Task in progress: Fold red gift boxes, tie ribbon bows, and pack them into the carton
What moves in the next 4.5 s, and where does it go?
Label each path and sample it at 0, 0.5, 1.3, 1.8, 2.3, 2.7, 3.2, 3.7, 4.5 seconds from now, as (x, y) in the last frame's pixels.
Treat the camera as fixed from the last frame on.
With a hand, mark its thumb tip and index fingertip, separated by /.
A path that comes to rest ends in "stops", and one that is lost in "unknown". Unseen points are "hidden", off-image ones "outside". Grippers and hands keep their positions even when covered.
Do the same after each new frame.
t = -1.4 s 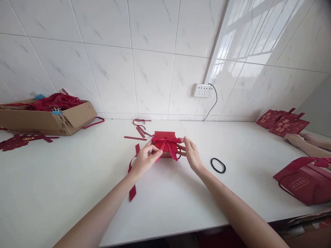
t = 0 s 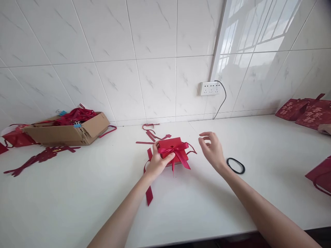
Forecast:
red gift box with ribbon bow: (171, 151) (170, 149) (171, 150) (173, 153) (172, 151) (177, 154) (177, 155) (178, 154) (178, 152)
left hand: (174, 151)/(163, 139) (173, 150)/(160, 139) (171, 149)/(160, 145) (175, 152)/(162, 145) (173, 151)/(160, 146) (178, 155)/(166, 144) (174, 154)/(163, 146) (170, 150)/(164, 154) (166, 146)/(164, 155)
right hand: (197, 137)/(198, 138) (175, 158)/(174, 170) (174, 169)/(177, 178) (197, 182)/(202, 187) (187, 161)/(200, 168) (188, 145)/(198, 158) (186, 147)/(194, 157) (190, 142)/(198, 155) (190, 143)/(195, 155)

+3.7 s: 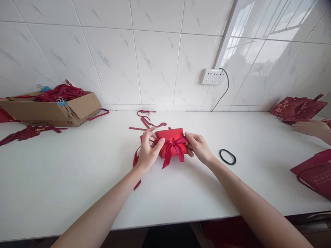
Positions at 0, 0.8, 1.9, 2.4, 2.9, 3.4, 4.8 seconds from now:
red gift box with ribbon bow: (171, 143) (171, 141) (172, 149) (173, 149) (170, 142) (165, 137) (168, 142)
left hand: (163, 139)/(156, 142) (159, 134)/(156, 143) (160, 133)/(153, 146) (163, 135)/(164, 135) (173, 148)/(162, 128) unknown
right hand: (184, 131)/(192, 145) (184, 132)/(189, 145) (184, 133)/(184, 143) (186, 130)/(182, 135) (187, 130)/(182, 126) (165, 150)/(165, 161) (181, 136)/(183, 136)

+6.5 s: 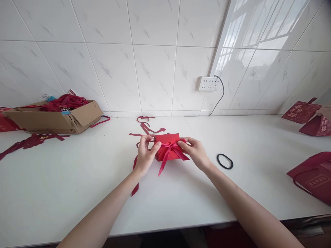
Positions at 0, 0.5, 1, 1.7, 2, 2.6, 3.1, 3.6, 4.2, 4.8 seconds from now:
left hand: (160, 142)/(153, 140) (161, 141)/(157, 149) (162, 145)/(159, 148) (161, 144)/(160, 149) (161, 146)/(160, 149) (160, 141)/(158, 151) (161, 142)/(160, 141) (162, 142)/(161, 149) stops

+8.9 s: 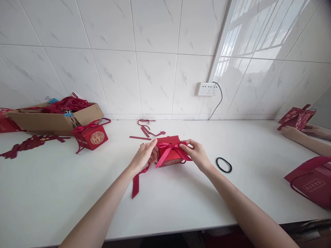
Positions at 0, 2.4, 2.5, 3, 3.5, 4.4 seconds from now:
left hand: (159, 139)/(157, 153) (162, 146)/(157, 152) (161, 144)/(156, 151) (165, 148)/(163, 153) (165, 152)/(161, 159) (166, 150)/(160, 158)

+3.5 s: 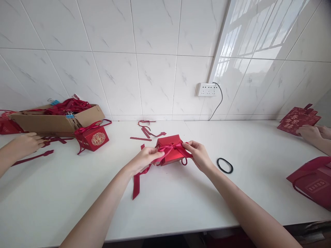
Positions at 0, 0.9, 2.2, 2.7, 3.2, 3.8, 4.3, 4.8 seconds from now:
left hand: (166, 152)/(162, 160) (166, 150)/(160, 158) (167, 160)/(161, 165) (153, 152)/(155, 151) (159, 141)/(156, 155) (159, 144)/(156, 147) (160, 145)/(158, 148) (159, 147)/(158, 146)

